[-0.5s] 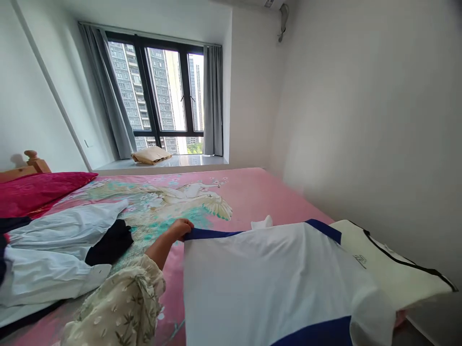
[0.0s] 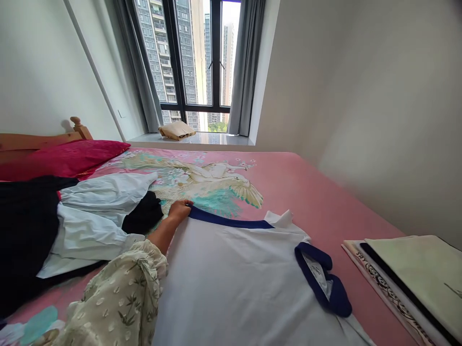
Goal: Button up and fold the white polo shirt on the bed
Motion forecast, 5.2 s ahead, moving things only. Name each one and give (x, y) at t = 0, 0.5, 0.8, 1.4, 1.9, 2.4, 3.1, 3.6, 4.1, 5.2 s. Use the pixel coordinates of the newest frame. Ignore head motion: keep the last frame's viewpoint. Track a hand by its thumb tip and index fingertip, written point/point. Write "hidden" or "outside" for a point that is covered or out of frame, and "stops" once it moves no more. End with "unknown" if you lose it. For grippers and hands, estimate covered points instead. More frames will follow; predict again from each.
white polo shirt with navy trim: (242, 284) (237, 292) (235, 296) (235, 294) (235, 296) (236, 298) (235, 298) (234, 294) (234, 292) (241, 295)
left hand: (194, 206)/(191, 205) (168, 261)/(175, 247) (148, 323)/(146, 298) (146, 318)/(151, 300) (139, 328)/(150, 300) (156, 344)/(158, 306) outside/(170, 336) outside/(160, 332) (163, 324)/(165, 295) unknown

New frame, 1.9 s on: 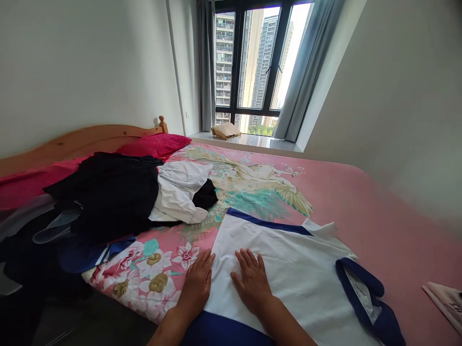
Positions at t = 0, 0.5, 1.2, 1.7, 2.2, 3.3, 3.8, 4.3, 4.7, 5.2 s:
white polo shirt with navy trim: (282, 279) (280, 282) (283, 280) (282, 277) (280, 276) (286, 281) (270, 267) (277, 258) (279, 264) (274, 264)
left hand: (208, 269)/(214, 255) (219, 285)/(220, 260) (227, 317)/(231, 284) (225, 307)/(222, 279) (225, 274)/(224, 255) unknown
right hand: (232, 271)/(234, 253) (313, 276)/(322, 263) (221, 262)/(217, 251) (219, 265)/(220, 249) (229, 241)/(230, 231) (357, 261)/(347, 252) (333, 212)/(331, 216) (301, 248)/(295, 239) (328, 240)/(332, 232) (311, 230)/(314, 221)

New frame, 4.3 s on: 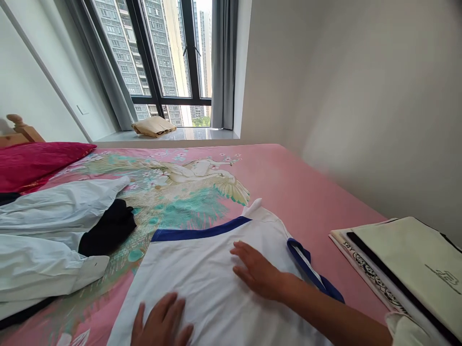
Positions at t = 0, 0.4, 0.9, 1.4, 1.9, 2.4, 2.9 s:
white polo shirt with navy trim: (217, 284) (225, 282) (220, 284) (220, 304) (229, 319) (228, 327) (224, 316)
left hand: (189, 324)/(189, 298) (178, 247)/(174, 237) (174, 238)/(167, 228) (147, 342)/(154, 306) outside outside outside
right hand: (234, 265)/(230, 252) (265, 232)/(267, 221) (249, 228)/(252, 214) (283, 304)/(281, 276) outside/(293, 322) outside outside

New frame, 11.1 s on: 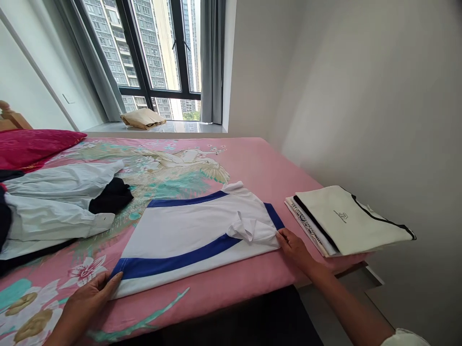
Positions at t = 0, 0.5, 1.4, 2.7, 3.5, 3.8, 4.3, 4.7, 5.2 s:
left hand: (120, 272)/(114, 272) (119, 282)/(113, 280) (150, 278)/(153, 260) (181, 292)/(186, 266) (236, 227)/(236, 227) (227, 220)/(226, 216) (235, 223)/(231, 226) (250, 228)/(237, 232) (241, 215)/(243, 217)
right hand: (278, 235)/(278, 241) (276, 241)/(279, 243) (276, 243)/(279, 245) (276, 242)/(279, 243) (285, 242)/(283, 236) stops

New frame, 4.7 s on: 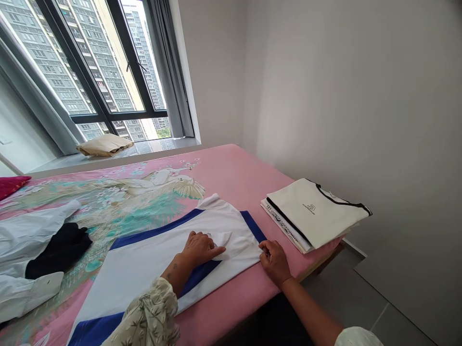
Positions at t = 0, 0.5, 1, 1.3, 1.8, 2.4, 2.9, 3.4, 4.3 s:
white polo shirt with navy trim: (173, 264) (173, 258) (173, 256) (175, 258) (173, 257) (176, 251) (173, 265) (176, 268) (171, 273)
left hand: (224, 249)/(212, 256) (215, 235)/(219, 237) (213, 233)/(211, 223) (208, 241)/(205, 226) (210, 233)/(207, 230) (215, 220)/(215, 221) (214, 281)/(220, 272) (213, 290)/(214, 269) (209, 288)/(209, 264)
right hand: (266, 254)/(261, 248) (266, 253)/(261, 247) (265, 253)/(261, 247) (266, 251)/(261, 246) (266, 251)/(262, 247) (266, 249)/(262, 246) (267, 252)/(264, 248) (222, 237)/(219, 234) (219, 233)/(217, 232)

